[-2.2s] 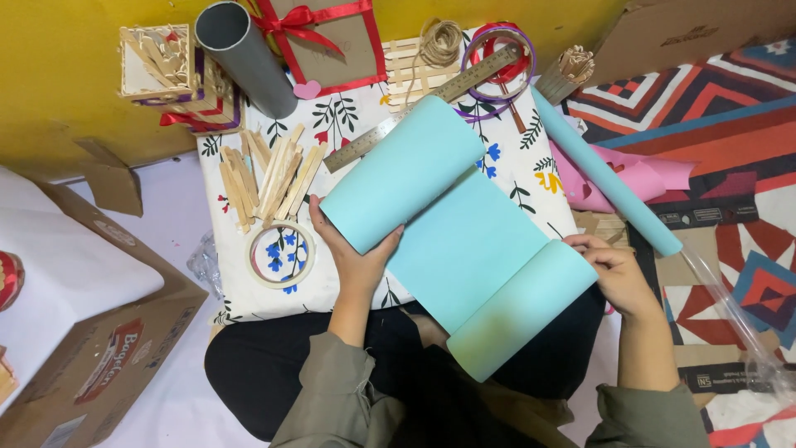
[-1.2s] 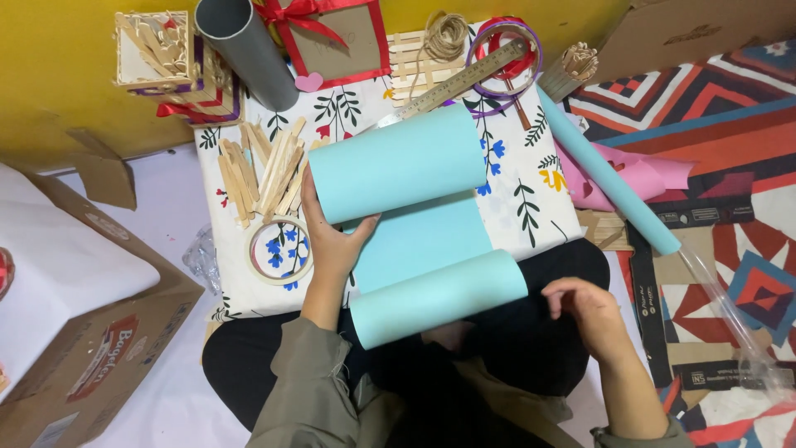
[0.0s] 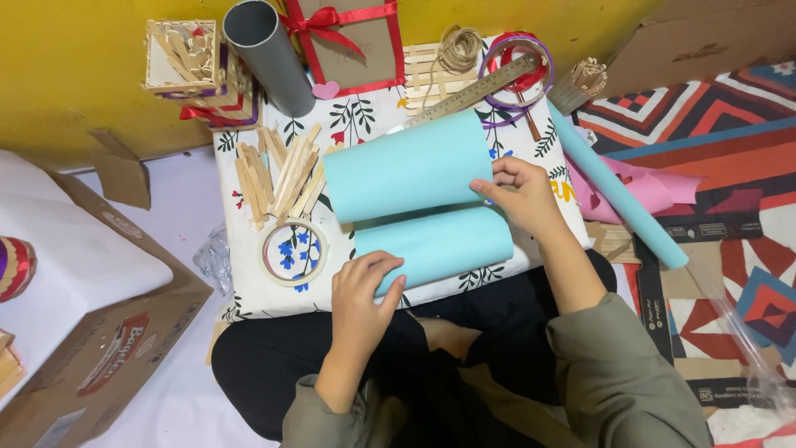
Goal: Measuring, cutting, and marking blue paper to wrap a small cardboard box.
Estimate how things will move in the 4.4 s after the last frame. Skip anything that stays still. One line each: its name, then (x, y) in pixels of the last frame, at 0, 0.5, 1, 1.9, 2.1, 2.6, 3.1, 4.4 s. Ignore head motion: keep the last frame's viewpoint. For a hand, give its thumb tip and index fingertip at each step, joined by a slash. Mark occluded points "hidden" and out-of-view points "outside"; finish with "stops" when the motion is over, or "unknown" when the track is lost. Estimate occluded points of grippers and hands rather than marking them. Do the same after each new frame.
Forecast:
long light blue paper sheet: (420, 203) (424, 209) (424, 205) (413, 166) (417, 175) (433, 245) (423, 267) (426, 192)
small red cardboard box: (612, 240) (612, 240) (612, 240) (645, 265) (643, 270) (654, 288) stops
left hand: (406, 276)/(403, 261) (415, 273)/(407, 261) (359, 220)/(352, 214) (349, 202)/(355, 198) (356, 216)/(360, 214) (380, 314)/(385, 299) (374, 335)/(384, 311) (387, 297)/(380, 270)
right hand: (473, 186)/(479, 179) (468, 215)/(469, 177) (469, 208)/(467, 184) (654, 300)/(665, 294) (643, 313)/(661, 306) (516, 242)/(520, 215) (514, 211)/(502, 211) (480, 296)/(484, 261)

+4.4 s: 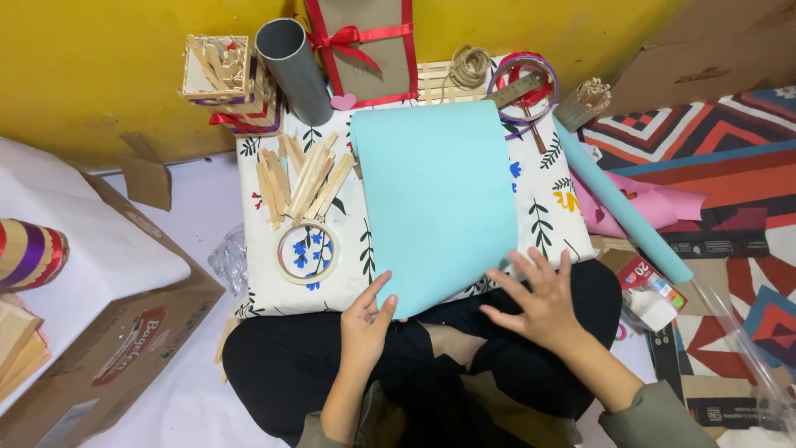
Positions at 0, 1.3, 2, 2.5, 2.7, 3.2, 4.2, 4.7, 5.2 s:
long light blue paper sheet: (435, 202) (510, 283) (483, 238) (437, 184) (436, 188) (431, 191) (422, 169) stops
left hand: (397, 302)/(390, 276) (404, 212)/(392, 185) (389, 161)/(380, 162) (400, 278)/(373, 230) (426, 310)/(438, 292) (399, 296)/(415, 288) (445, 273)/(446, 246) (427, 267)/(423, 247) (428, 273)/(424, 243)
right hand: (487, 303)/(491, 268) (569, 392)/(573, 395) (550, 388)/(538, 375) (474, 294)/(446, 278) (474, 289)/(445, 269) (510, 286)/(489, 272) (488, 243)/(494, 220) (468, 260)/(465, 245) (447, 266)/(447, 234)

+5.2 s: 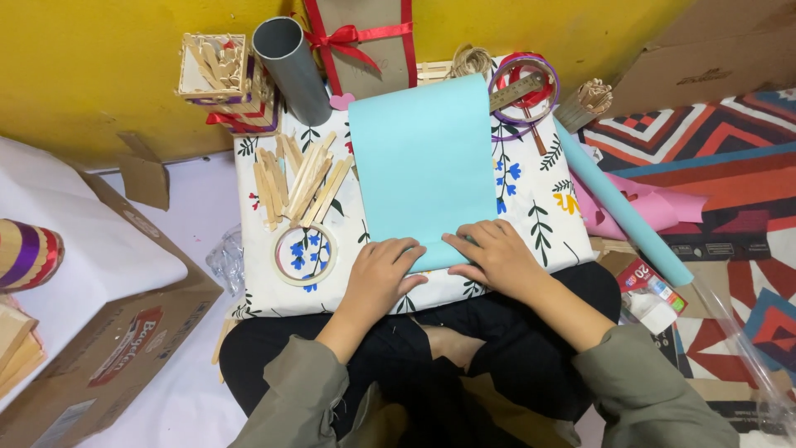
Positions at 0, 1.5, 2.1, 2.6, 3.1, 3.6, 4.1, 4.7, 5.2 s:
long light blue paper sheet: (423, 172) (423, 186) (428, 201) (429, 201) (429, 210) (428, 213) (424, 207) (424, 220) (424, 222)
left hand: (429, 277)/(425, 247) (426, 261)/(424, 231) (421, 259)/(420, 241) (422, 246)/(415, 215) (406, 244)/(389, 217) (417, 266)/(411, 237) (423, 257)/(416, 224) (416, 263)/(413, 243) (426, 272)/(425, 245)
right hand: (447, 270)/(448, 238) (436, 264)/(439, 234) (434, 272)/(438, 240) (442, 227)/(443, 222) (441, 263)/(442, 235) (441, 256)/(438, 238) (424, 254)/(425, 220) (434, 256)/(434, 239) (430, 277)/(433, 242)

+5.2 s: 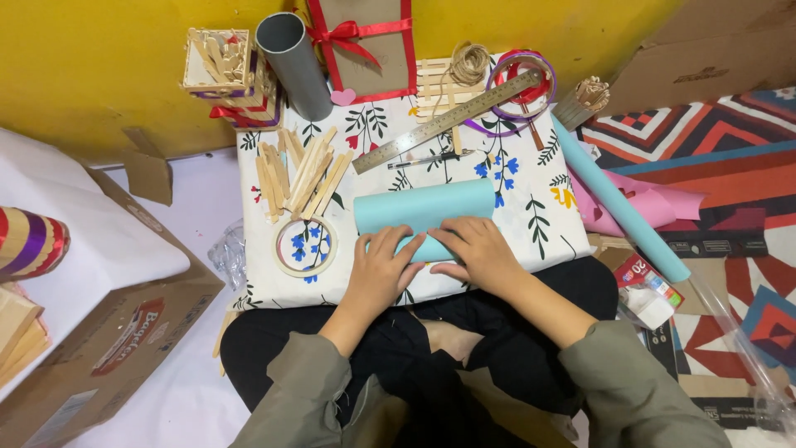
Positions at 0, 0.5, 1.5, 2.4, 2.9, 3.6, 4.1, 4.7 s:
long light blue paper sheet: (423, 214) (423, 227) (423, 253) (409, 192) (414, 185) (421, 193) (424, 196) (423, 200)
left hand: (424, 263)/(424, 237) (417, 261)/(411, 240) (383, 232)/(373, 202) (378, 160)/(329, 124) (408, 256)/(400, 219) (407, 251)/(401, 211) (409, 248)/(405, 215) (395, 248)/(343, 228)
right hand: (428, 269)/(432, 234) (426, 262)/(425, 243) (440, 301)/(407, 262) (424, 265)/(420, 244) (418, 260)/(423, 227) (408, 257)/(410, 214) (415, 240)/(421, 221) (410, 240)/(416, 204)

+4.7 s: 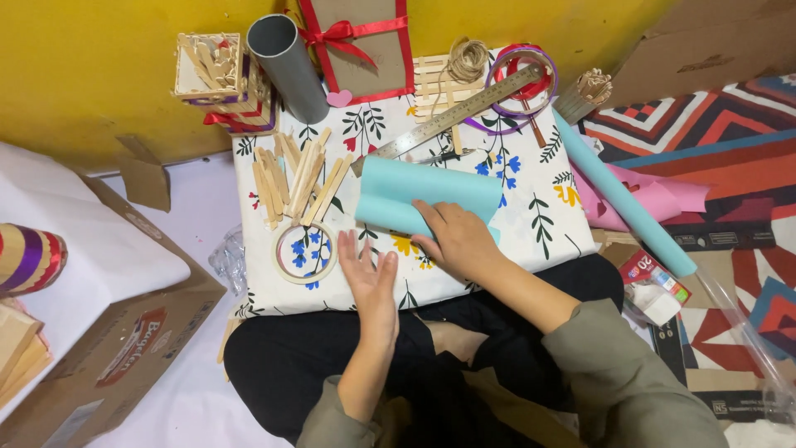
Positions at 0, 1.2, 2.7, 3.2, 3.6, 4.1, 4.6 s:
long light blue paper sheet: (423, 202) (387, 236) (379, 255) (376, 258) (388, 280) (386, 280) (392, 280)
left hand: (395, 251)/(341, 231) (393, 247)/(387, 241) (386, 253)/(376, 246) (396, 257)/(386, 239) (385, 255)/(384, 248) (404, 264)/(398, 266) (380, 246)/(381, 238)
right hand: (410, 242)/(415, 205) (395, 286)/(397, 250) (406, 300)/(405, 263) (411, 315)/(408, 279) (430, 300)/(425, 279) (422, 321)/(422, 281) (430, 321)/(428, 293)

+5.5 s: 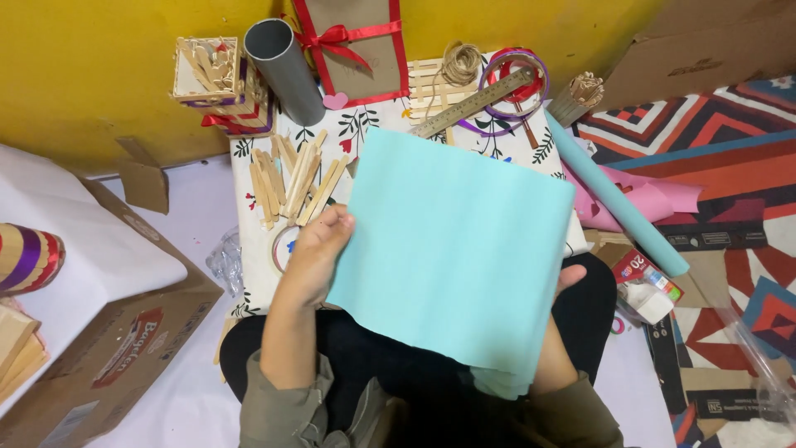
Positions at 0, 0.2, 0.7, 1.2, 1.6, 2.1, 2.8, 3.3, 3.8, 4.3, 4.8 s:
long light blue paper sheet: (450, 259) (456, 243) (475, 233) (465, 226) (473, 225) (476, 224) (498, 243) (512, 236) (513, 232) (503, 228) (488, 229)
small red cardboard box: (644, 285) (644, 285) (644, 285) (644, 285) (644, 285) (644, 285) (644, 285) (680, 310) (505, 278) (356, 251) (335, 250)
left hand: (349, 219)/(360, 223) (295, 208)/(307, 212) (248, 222)/(259, 224) (246, 227)/(256, 229) (244, 236)/(254, 239) (263, 257)/(270, 253) (282, 267)/(280, 254) (303, 261)/(302, 251) (323, 253)/(321, 238) (320, 273)/(322, 252) (324, 288)/(326, 263)
right hand: (575, 254)/(503, 232) (593, 254)/(522, 225) (607, 262)/(554, 227) (677, 271)/(610, 211) (726, 291)/(657, 215) (654, 249)/(663, 237) (715, 315)/(722, 316) (701, 313)/(701, 314) unknown

